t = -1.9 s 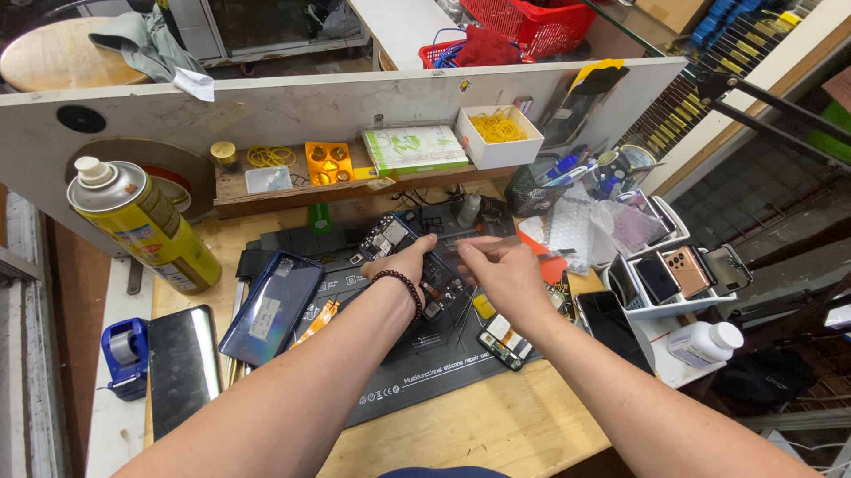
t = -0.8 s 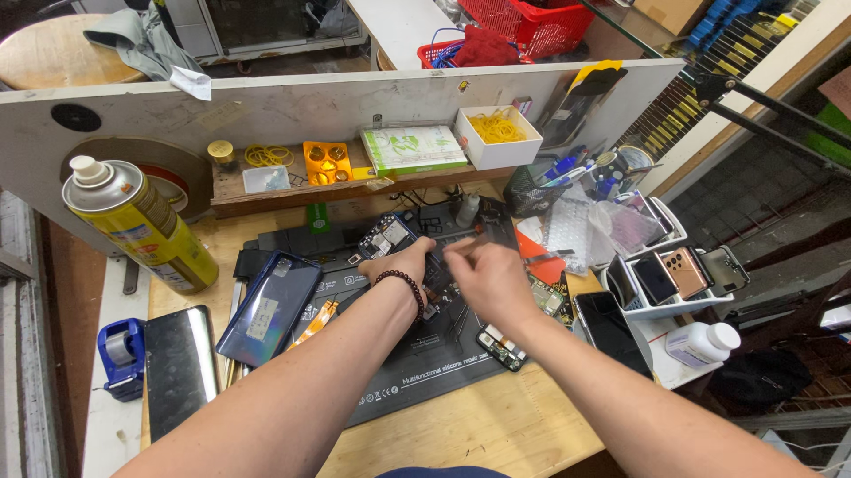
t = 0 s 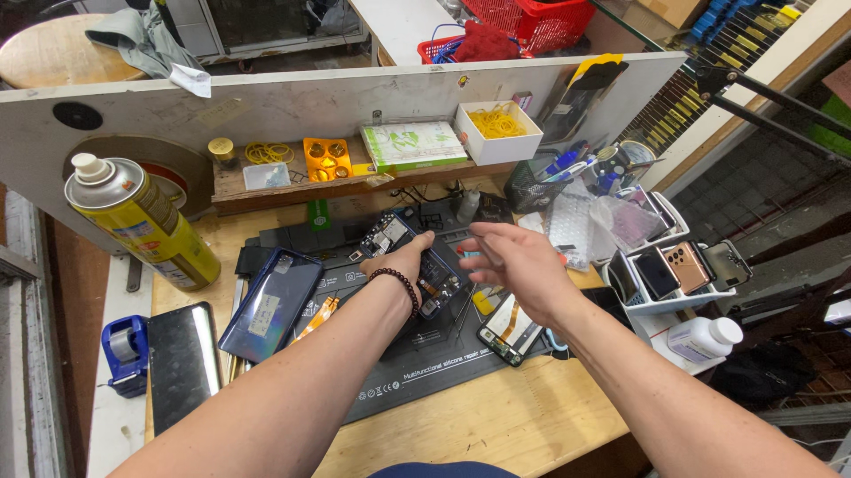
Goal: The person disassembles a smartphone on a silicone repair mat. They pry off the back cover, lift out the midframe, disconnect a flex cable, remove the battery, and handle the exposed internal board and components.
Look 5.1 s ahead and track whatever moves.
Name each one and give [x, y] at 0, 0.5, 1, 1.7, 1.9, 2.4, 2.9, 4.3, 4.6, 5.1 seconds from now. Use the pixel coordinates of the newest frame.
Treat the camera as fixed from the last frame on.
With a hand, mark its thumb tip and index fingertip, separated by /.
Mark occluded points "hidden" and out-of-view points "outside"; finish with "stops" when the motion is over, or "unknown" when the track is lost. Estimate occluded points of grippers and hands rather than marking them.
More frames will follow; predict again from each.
flat metal pry tool: [476, 248] [473, 224] [460, 224] [457, 221] [452, 220] [445, 232] [473, 229] [476, 251] [460, 249] [467, 249]
black phone battery: [432, 267] [428, 266] [428, 269] [427, 259] [425, 256] [424, 261] [425, 270] [414, 277] stops
left hand: [432, 232]/[381, 262] [421, 227]/[406, 247] [412, 239]/[411, 250] [415, 230]/[415, 240] [415, 223]/[401, 236] [421, 233]/[410, 242] [420, 251]/[426, 251] [394, 256]/[414, 257] [395, 255]/[413, 255] [394, 257]/[405, 262]
right hand: [486, 234]/[471, 224] [463, 224]/[454, 222] [447, 226]/[442, 227] [442, 228]/[441, 221] [438, 224]/[437, 217] [437, 235]/[436, 226] [457, 230]/[452, 233] [464, 248]/[461, 249] [447, 251]/[444, 250] [449, 249]/[445, 252]

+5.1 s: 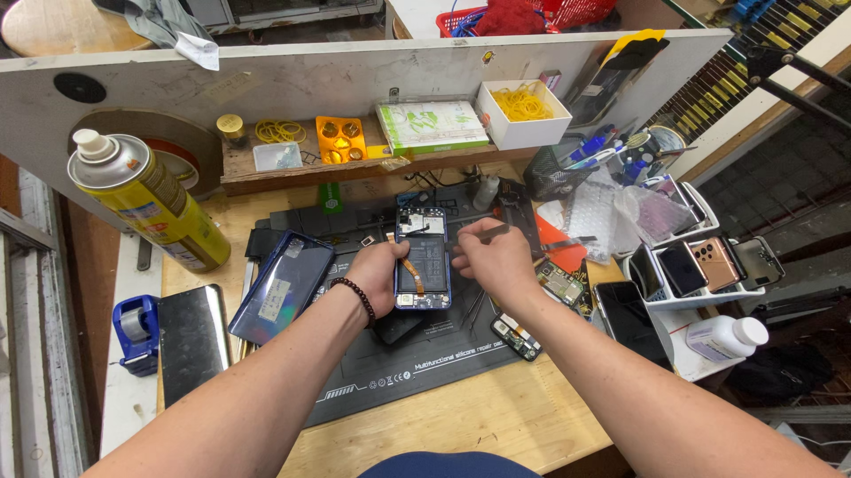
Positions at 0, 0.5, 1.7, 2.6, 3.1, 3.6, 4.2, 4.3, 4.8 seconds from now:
opened blue smartphone frame: [423, 256] [420, 257] [431, 234] [423, 249] [424, 251] [421, 256] [425, 258] stops
flat metal pry tool: [481, 236] [487, 240] [473, 208] [461, 232] [468, 230] [470, 231] [471, 238] [466, 247] [514, 230]
black phone battery: [425, 264] [424, 264] [446, 245] hidden hidden hidden hidden hidden hidden
left hand: [405, 241]/[417, 247] [403, 241]/[418, 247] [431, 236]/[380, 220] [414, 243]/[397, 226] [417, 237]/[395, 231] [411, 244]/[389, 233] stops
right hand: [462, 236]/[458, 238] [474, 234]/[470, 236] [453, 217]/[452, 214] [438, 230]/[438, 221] [441, 230]/[439, 231] [440, 234]/[438, 238] [439, 236]/[436, 239] [440, 248]/[437, 247] [487, 229]/[480, 236]

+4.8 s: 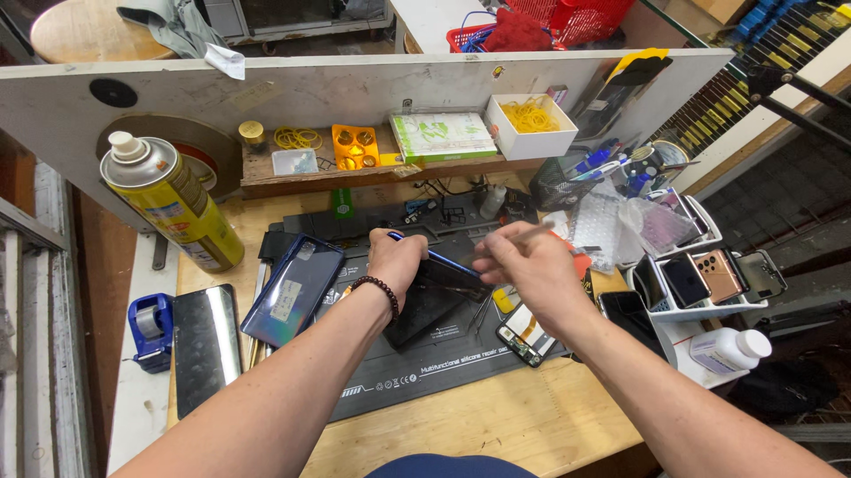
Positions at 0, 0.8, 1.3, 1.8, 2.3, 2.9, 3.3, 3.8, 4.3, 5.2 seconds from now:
flat metal pry tool: [520, 239] [476, 229] [480, 242] [484, 254] [488, 251] [488, 249] [488, 248] [497, 268] [510, 262] [508, 255]
right hand: [493, 237]/[487, 244] [467, 238]/[463, 233] [447, 261]/[457, 259] [462, 243]/[459, 249] [461, 248]/[460, 253] [460, 248]/[460, 254] [462, 249]/[460, 253] [475, 268]/[473, 268] [478, 259]/[497, 265] [480, 261]/[495, 260]

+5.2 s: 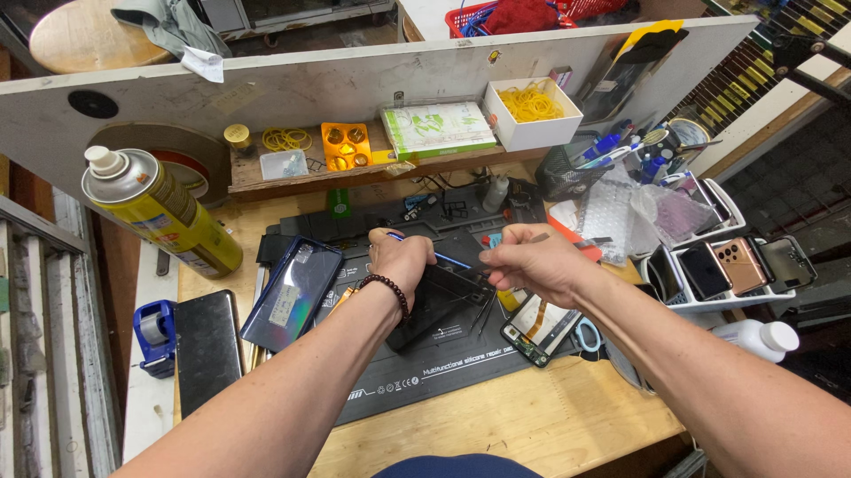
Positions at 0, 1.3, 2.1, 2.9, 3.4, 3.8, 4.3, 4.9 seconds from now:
opened blue smartphone frame: [443, 272] [428, 256] [436, 258] [440, 270] stops
flat metal pry tool: [513, 248] [471, 254] [472, 244] stops
left hand: [427, 259]/[398, 240] [415, 239]/[409, 226] [426, 241]/[405, 232] [415, 250]/[395, 241] [413, 251]/[392, 244] [416, 257]/[393, 243] [416, 261]/[401, 240] [417, 262]/[402, 240]
right hand: [485, 256]/[501, 253] [446, 251]/[457, 254] [445, 249]/[458, 254] [451, 246]/[464, 250] stops

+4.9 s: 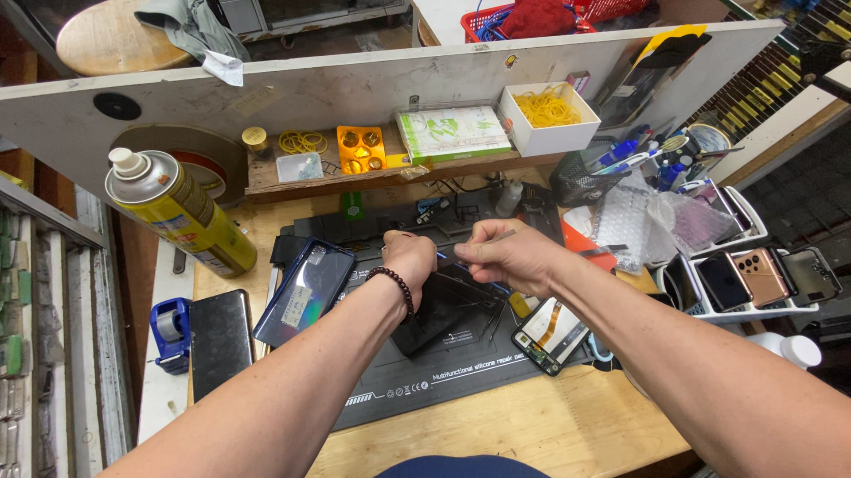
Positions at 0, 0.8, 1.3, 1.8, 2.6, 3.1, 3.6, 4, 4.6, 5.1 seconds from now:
opened blue smartphone frame: [449, 272] [449, 271] [453, 270] [460, 262] [454, 257] [449, 257] [451, 252] [455, 254] stops
flat metal pry tool: [483, 243] [483, 242] [487, 236] [498, 235] [495, 241] hidden hidden hidden hidden hidden
left hand: [428, 264]/[414, 242] [428, 265]/[413, 242] [437, 248]/[408, 240] [441, 243]/[420, 227] [458, 242]/[418, 216] [448, 236]/[423, 220] [446, 240]/[422, 216] [457, 239]/[416, 213] [454, 247]/[413, 209] [450, 246]/[415, 209]
right hand: [462, 248]/[477, 250] [463, 247]/[477, 249] [464, 243]/[477, 247] [501, 229]/[487, 227] [463, 256]/[460, 263] [458, 245]/[454, 263] [461, 245]/[466, 260] [466, 244]/[473, 258] [469, 251]/[476, 261] [472, 250]/[481, 261]

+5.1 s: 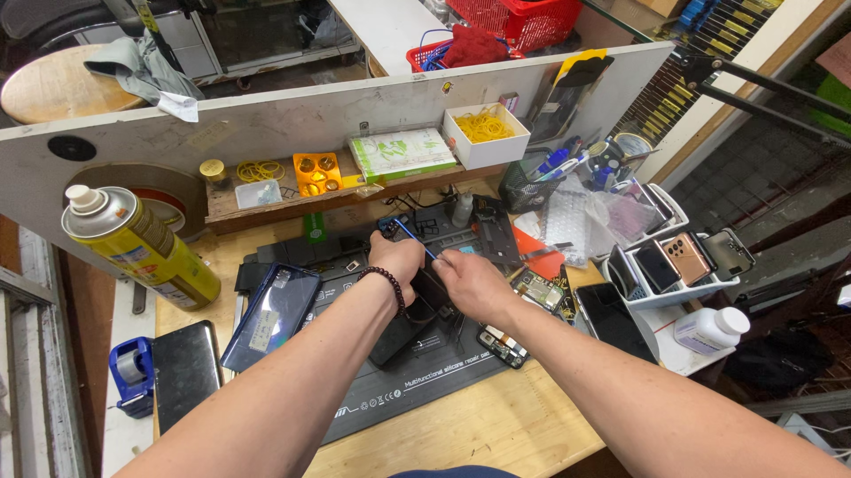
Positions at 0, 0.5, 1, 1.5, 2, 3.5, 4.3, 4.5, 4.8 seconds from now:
opened blue smartphone frame: [427, 268] [427, 267] [426, 266] [424, 265] [422, 266] [319, 313] [266, 329] [268, 317] [286, 309]
flat metal pry tool: hidden hidden hidden hidden hidden [387, 294] [299, 273] [299, 259] [280, 281]
left hand: [416, 261]/[379, 230] [420, 264]/[379, 229] [417, 264]/[376, 230] [416, 264]/[379, 230] [411, 273]/[379, 230] [285, 304]/[309, 290] [198, 312]/[250, 292] [197, 295]/[252, 278] [238, 286]/[279, 276]
right hand: [436, 262]/[446, 273] [437, 263]/[445, 275] [438, 262]/[441, 271] [439, 263]/[441, 272] [447, 257]/[442, 262] [347, 298]/[353, 312] [298, 251]/[295, 257] [302, 240]/[304, 243] [286, 267]/[287, 263]

